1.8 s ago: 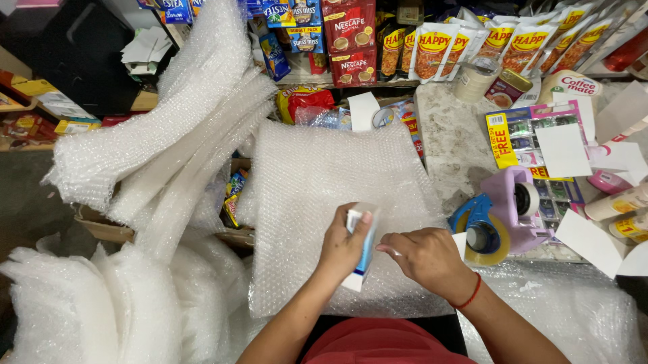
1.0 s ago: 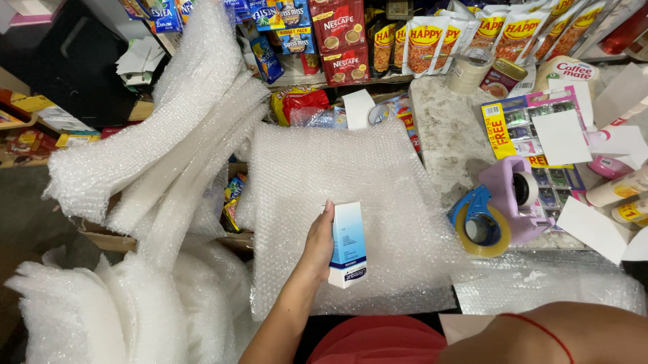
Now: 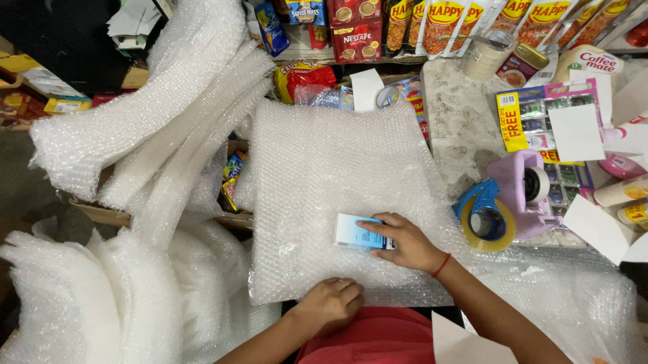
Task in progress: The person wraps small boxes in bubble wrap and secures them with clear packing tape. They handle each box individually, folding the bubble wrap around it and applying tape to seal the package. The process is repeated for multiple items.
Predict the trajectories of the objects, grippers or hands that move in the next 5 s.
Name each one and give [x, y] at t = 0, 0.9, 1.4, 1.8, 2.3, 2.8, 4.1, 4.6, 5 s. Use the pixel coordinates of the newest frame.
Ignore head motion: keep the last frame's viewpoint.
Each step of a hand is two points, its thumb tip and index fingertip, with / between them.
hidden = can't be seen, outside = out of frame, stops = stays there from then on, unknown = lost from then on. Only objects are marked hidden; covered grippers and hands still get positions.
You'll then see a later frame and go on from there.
small blue and white box: [364, 233] [370, 234] [369, 234] [370, 235] [372, 229] [368, 222] [365, 203] [358, 185] [356, 160]
bubble wrap sheet: [349, 204] [349, 205] [350, 206] [351, 206] [352, 204] [354, 198] [357, 179] [355, 166] [347, 156]
left hand: [349, 306]/[354, 297] [354, 297]/[356, 295] [364, 297]/[362, 296] [370, 269]/[360, 269] [374, 240]/[374, 225] [374, 215]/[362, 204] [377, 190]/[355, 180] [375, 171]/[352, 175] [370, 205]/[371, 181]
right hand: [373, 257]/[358, 224] [382, 258]/[363, 224] [382, 258]/[364, 224] [383, 260]/[362, 226] [380, 247]/[366, 225] [430, 226]/[420, 214] [376, 210]/[382, 191] [364, 208]/[370, 175] [373, 174]/[370, 146]

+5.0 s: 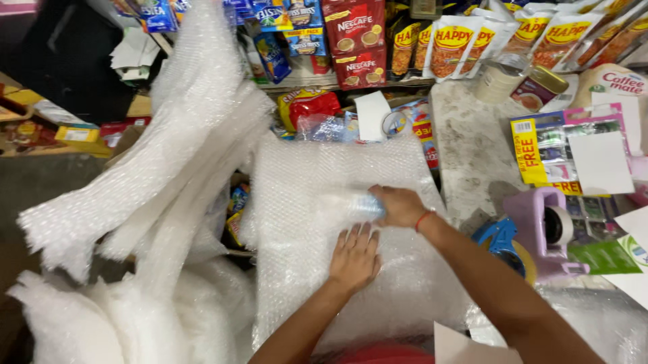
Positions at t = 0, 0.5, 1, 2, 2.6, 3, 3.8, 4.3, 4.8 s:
small blue and white box: [359, 205] [480, 112] [426, 234] [406, 301] [405, 272] [399, 259] [416, 252] [411, 255] [402, 258]
bubble wrap sheet: [349, 207] [440, 112] [391, 246] [399, 275] [402, 272] [393, 258] [384, 254] [386, 256] [400, 264]
left hand: [376, 257]/[376, 231] [388, 242]/[368, 203] [334, 253]/[343, 204] [393, 253]/[398, 231] [382, 260]/[392, 254] [381, 252]/[375, 240] [324, 222]/[294, 197] [348, 243]/[357, 262] [349, 248]/[402, 237]
right hand: [378, 221]/[373, 190] [463, 156]/[505, 111] [419, 263]/[420, 220] [452, 266]/[391, 255] [425, 248]/[409, 235] [390, 297]/[415, 231] [414, 288]/[428, 233] [412, 296]/[425, 237] [430, 285]/[409, 249]

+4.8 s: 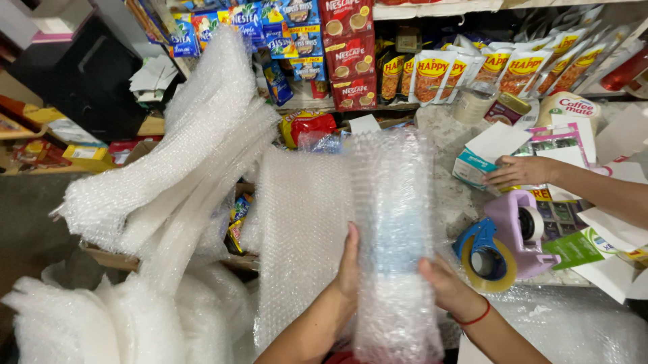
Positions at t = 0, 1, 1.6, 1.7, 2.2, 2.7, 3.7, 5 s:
small blue and white box: [397, 238] [389, 242] [377, 233] [376, 231] [374, 240] [369, 245] [362, 253] [374, 236]
bubble wrap sheet: [395, 243] [383, 244] [379, 235] [378, 232] [376, 242] [369, 247] [362, 253] [374, 238]
blue dispenser with clear packing tape: [484, 257] [484, 257] [483, 254] [485, 248] [490, 252] [398, 235] [389, 248] [467, 211]
left hand: [351, 223]/[397, 218] [395, 281]/[380, 238] [369, 246]/[357, 219] [370, 249]/[358, 221] [367, 260]/[367, 243] [369, 256]/[368, 251] [367, 258]/[353, 243] [371, 253]/[368, 249]
right hand: [421, 261]/[403, 236] [404, 259]/[385, 219] [463, 244]/[482, 229] [458, 262]/[478, 248] [501, 237]/[498, 248] [439, 217]/[419, 227] [412, 235]/[398, 240] [538, 207]/[496, 208]

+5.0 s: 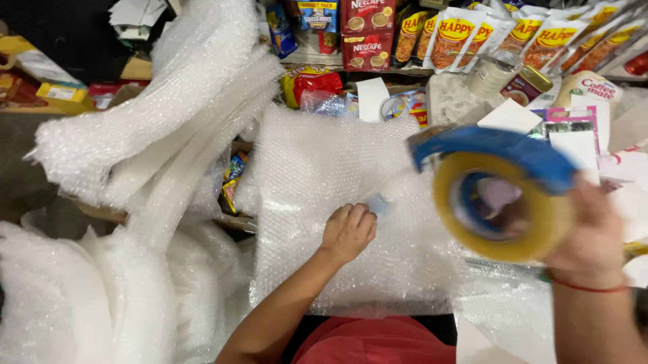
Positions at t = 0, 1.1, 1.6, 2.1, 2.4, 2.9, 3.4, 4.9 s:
small blue and white box: [377, 206] [363, 204] [368, 198] [370, 199] [365, 200] [373, 200] [387, 209] hidden
bubble wrap sheet: [377, 208] [363, 204] [370, 198] [372, 199] [367, 200] [375, 200] [389, 209] [386, 229]
blue dispenser with clear packing tape: [498, 192] [410, 230] [410, 245] [415, 248] [421, 240] [546, 240] [556, 255] [479, 280]
left hand: [372, 224]/[370, 220] [367, 211]/[363, 187] [361, 200]/[358, 167] [364, 199]/[364, 179] [355, 196]/[352, 181] [367, 204]/[361, 181] [403, 222]/[371, 201] [425, 221]/[398, 212]
right hand: [567, 191]/[518, 188] [431, 232]/[420, 218] [426, 222]/[413, 235] [429, 226]/[421, 236] [450, 207]/[436, 221] [602, 227]/[552, 212] [592, 226]/[539, 215] [535, 254]/[484, 263]

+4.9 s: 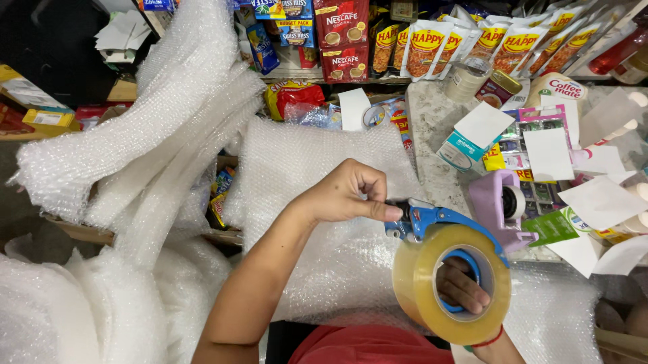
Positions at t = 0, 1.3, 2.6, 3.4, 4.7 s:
small blue and white box: hidden [350, 204] [365, 247] [357, 257] [346, 213]
bubble wrap sheet: [359, 229] [354, 202] [369, 246] [357, 255] [346, 210]
blue dispenser with clear packing tape: [451, 271] [461, 224] [470, 223] stops
left hand: [396, 217]/[371, 211] [344, 229]/[330, 188] [366, 287]/[346, 253] [367, 266]/[351, 268] [343, 211]/[337, 200]
right hand: [500, 241]/[454, 254] [441, 235]/[450, 229] [367, 277]/[388, 230] [372, 255]/[370, 221] [443, 210]/[451, 186]

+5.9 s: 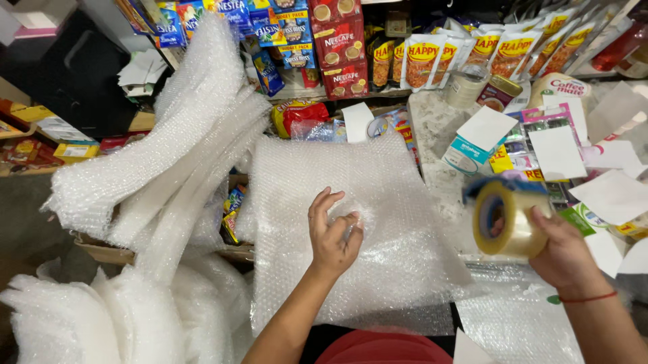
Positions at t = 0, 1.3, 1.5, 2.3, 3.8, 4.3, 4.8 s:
small blue and white box: [348, 222] [351, 206] [329, 217] [355, 193] [354, 251] [352, 253] [344, 256]
bubble wrap sheet: [348, 220] [351, 204] [329, 217] [364, 185] [354, 249] [352, 252] [344, 256]
blue dispenser with clear packing tape: [508, 216] [417, 256] [429, 296] [484, 232] stops
left hand: [357, 220]/[355, 220] [348, 195]/[354, 182] [317, 182]/[323, 166] [316, 224]/[280, 182] [368, 268]/[357, 243] [352, 254]/[340, 217] [329, 242]/[338, 234]
right hand: [536, 208]/[509, 210] [459, 226]/[434, 237] [465, 256]/[445, 273] [427, 233]/[423, 210] [378, 256]/[367, 244] [359, 250]/[350, 231] [355, 277]/[348, 235]

